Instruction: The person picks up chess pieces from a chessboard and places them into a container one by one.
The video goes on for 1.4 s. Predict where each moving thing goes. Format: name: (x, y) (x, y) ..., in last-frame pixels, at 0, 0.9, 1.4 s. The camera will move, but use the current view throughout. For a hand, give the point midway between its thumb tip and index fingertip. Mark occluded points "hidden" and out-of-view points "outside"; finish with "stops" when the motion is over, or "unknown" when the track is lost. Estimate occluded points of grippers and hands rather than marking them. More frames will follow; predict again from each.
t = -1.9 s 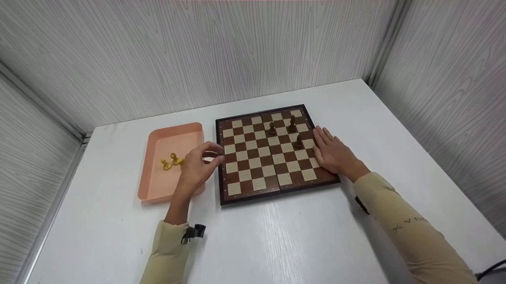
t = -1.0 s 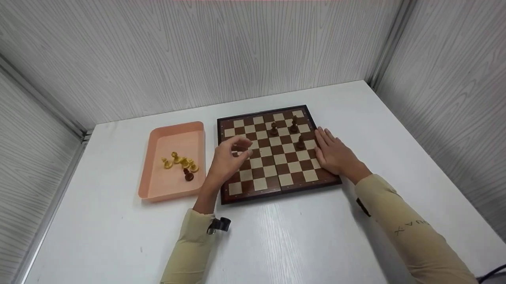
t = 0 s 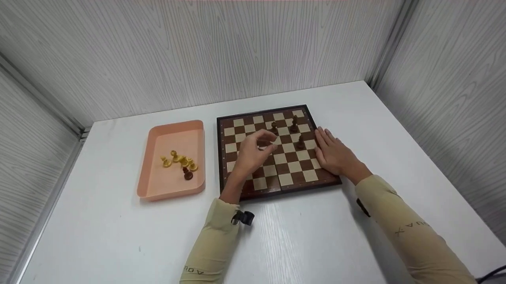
left hand: (273, 138) (293, 136) (297, 135)

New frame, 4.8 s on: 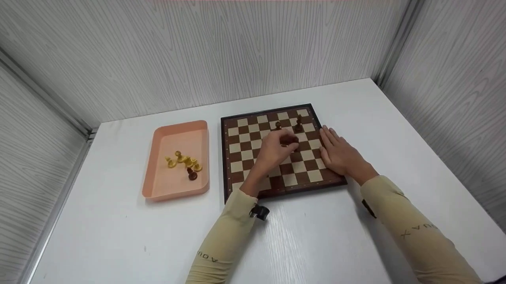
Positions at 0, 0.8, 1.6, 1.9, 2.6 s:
dark brown chess pawn: (295, 147) (278, 150) (263, 150) (256, 147) (227, 141)
left hand: (295, 138) (276, 141) (260, 140) (254, 138) (225, 131)

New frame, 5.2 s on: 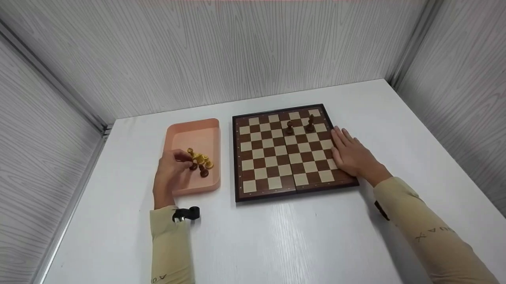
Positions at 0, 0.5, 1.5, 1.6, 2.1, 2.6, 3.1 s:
left hand: (188, 157) (186, 157) (189, 139) (193, 136) (224, 131) (248, 128) (265, 122)

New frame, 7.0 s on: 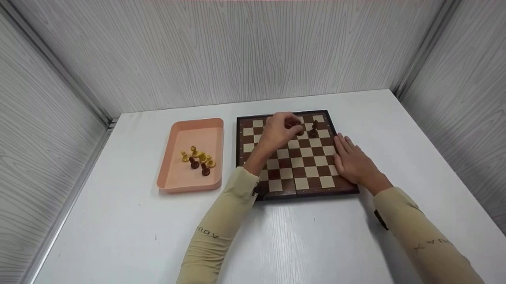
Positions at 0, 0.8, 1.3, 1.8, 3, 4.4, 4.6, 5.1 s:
dark brown chess pawn: hidden (284, 142) (272, 146) (256, 148) (199, 145) (183, 167) stops

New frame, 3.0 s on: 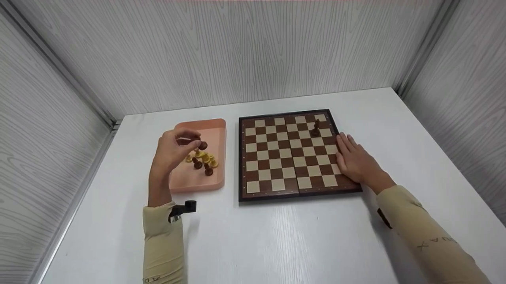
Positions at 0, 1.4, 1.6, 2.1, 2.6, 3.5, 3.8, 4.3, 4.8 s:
dark brown chess pawn: (202, 145) (186, 167) stops
left hand: (197, 135) (183, 159) (184, 160) (183, 158) (182, 148) (204, 138) (208, 135) (223, 130) (243, 127)

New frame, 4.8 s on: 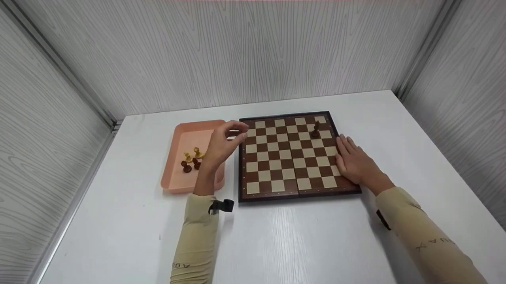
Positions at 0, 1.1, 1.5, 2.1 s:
left hand: (244, 128) (285, 127) (297, 128) (308, 124)

